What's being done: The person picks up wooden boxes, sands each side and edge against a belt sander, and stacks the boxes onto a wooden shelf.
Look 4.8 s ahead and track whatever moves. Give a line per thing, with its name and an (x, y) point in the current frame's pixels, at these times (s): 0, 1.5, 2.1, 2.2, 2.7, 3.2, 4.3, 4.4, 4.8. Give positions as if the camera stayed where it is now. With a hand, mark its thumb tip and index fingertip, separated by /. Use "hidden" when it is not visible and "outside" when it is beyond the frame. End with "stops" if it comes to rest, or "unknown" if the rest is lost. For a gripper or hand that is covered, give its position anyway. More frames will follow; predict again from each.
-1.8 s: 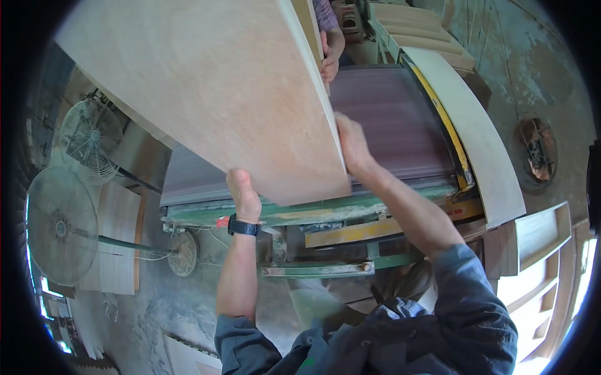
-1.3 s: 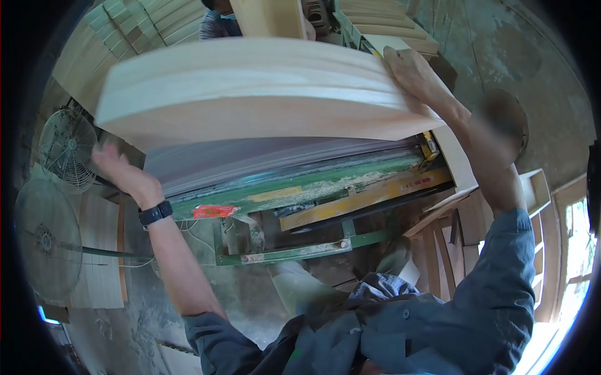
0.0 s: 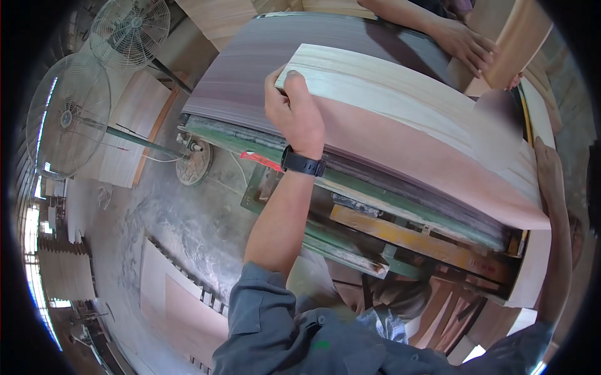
long shallow wooden box: (413, 131) (463, 142) hidden hidden (503, 88) (512, 117) (475, 97) (456, 74) outside
left hand: (290, 74)/(290, 69) (423, 166)/outside unknown
right hand: (539, 142)/(538, 146) (583, 168)/(584, 164) unknown

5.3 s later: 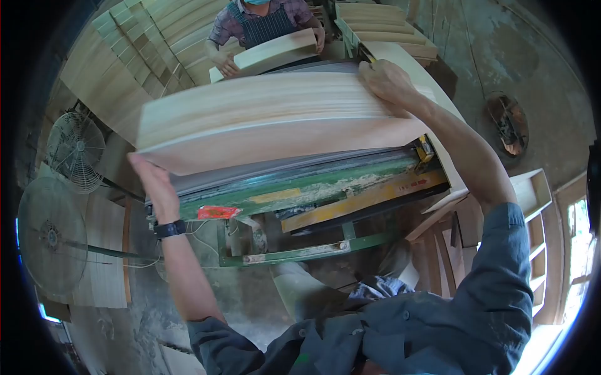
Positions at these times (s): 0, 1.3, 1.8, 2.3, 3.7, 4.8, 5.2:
long shallow wooden box: (277, 120) (289, 134) (310, 124) (317, 123) (313, 126) (306, 129) (310, 125)
right hand: (366, 67)/(372, 73) (356, 85)/(358, 83) (395, 78)/(398, 75) (432, 103)/(425, 98) (400, 77)/(403, 74) (389, 85)/(397, 75) (393, 85)/(403, 79)

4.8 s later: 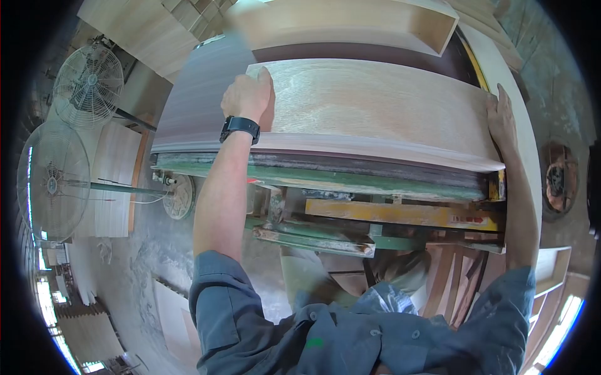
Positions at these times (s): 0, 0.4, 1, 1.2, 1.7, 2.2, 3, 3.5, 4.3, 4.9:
long shallow wooden box: (376, 111) (383, 108) (460, 95) (487, 130) (422, 260) (398, 174) (385, 114) (389, 116) (399, 199) (300, 120)
left hand: (264, 71)/(248, 87) (265, 71)/(248, 86) (97, 125)/(122, 96) (73, 176)/(87, 139) (87, 165)/(110, 161) (118, 148)/(135, 165) (249, 100)/(245, 98) (246, 152)/(239, 143) (203, 316)/(197, 306) (178, 272)/(198, 247)

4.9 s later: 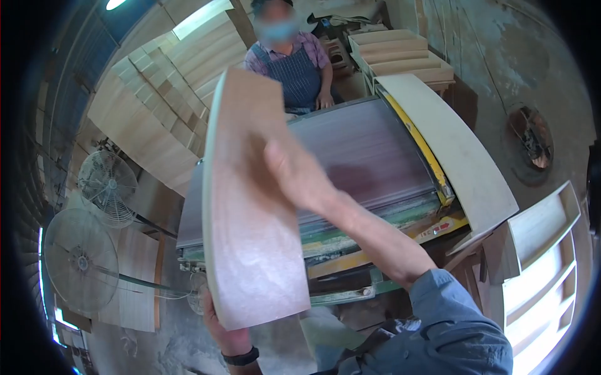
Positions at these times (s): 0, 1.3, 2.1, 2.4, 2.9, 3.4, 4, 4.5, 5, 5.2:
long shallow wooden box: (252, 197) (303, 188) (273, 183) (283, 266) (283, 223) (284, 235) (321, 227) (400, 223) (562, 277) (576, 282)
left hand: (206, 296)/(219, 281) (203, 261)/(196, 256) (197, 251)/(190, 249) (200, 319)/(194, 320) (183, 312)/(190, 330) (204, 327)/(213, 340) (246, 322)/(247, 328) (367, 317)/(344, 314) (473, 367)/(479, 360) (463, 363)/(476, 357)
right hand: (279, 147)/(281, 116) (398, 114)/(404, 108) (385, 128)/(393, 128) (406, 157)/(416, 159) (414, 121)/(392, 131) (352, 220)/(352, 238) (439, 246)/(420, 255) (486, 253)/(467, 233) (565, 290)/(562, 288) unknown

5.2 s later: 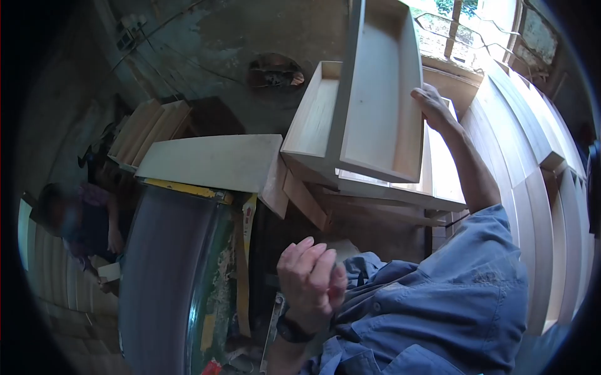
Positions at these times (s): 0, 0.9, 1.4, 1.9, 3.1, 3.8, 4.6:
long shallow wooden box: (380, 94) (365, 124) stops
long shallow wooden box: (526, 112) (526, 112) (526, 112) (526, 112) (511, 73) (183, 206) (121, 265)
left hand: (339, 267)/(333, 255) (318, 284)/(315, 279) (322, 288)/(319, 284) (348, 266)/(346, 258) (392, 357)/(394, 334) (199, 344)/(163, 300) (146, 325)/(141, 315)
right hand: (409, 94)/(407, 96) (390, 124)/(392, 132) (390, 124)/(390, 129) (428, 109)/(431, 113) (539, 103)/(540, 106) (248, 211)/(239, 210) (147, 264)/(145, 262)

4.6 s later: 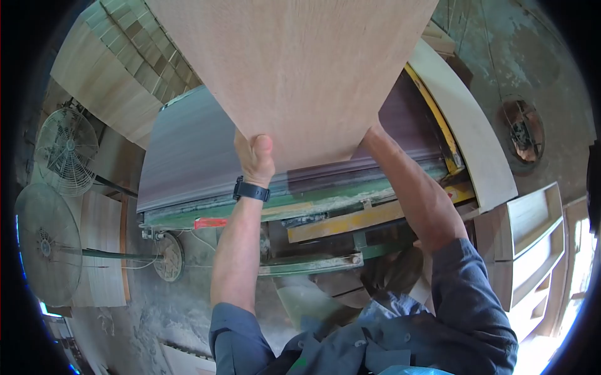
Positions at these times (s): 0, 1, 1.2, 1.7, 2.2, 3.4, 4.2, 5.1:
long shallow wooden box: (300, 61) (329, 88) (324, 93) (272, 98) (142, 137) (230, 195) (216, 181) (220, 193)
left hand: (262, 144)/(259, 121) (276, 131)/(269, 108) (268, 130)/(263, 110) (230, 144)/(242, 137) (161, 216)/(170, 181) (96, 127)/(97, 102) (203, 289)/(206, 273) (184, 279)/(184, 265)
right hand: (333, 98)/(328, 93) (358, 90)/(350, 84) (353, 94)/(343, 87) (310, 106)/(308, 101) (272, 118)/(263, 138) (318, 217)/(300, 214) (274, 191)/(259, 195) (289, 195)/(274, 200)

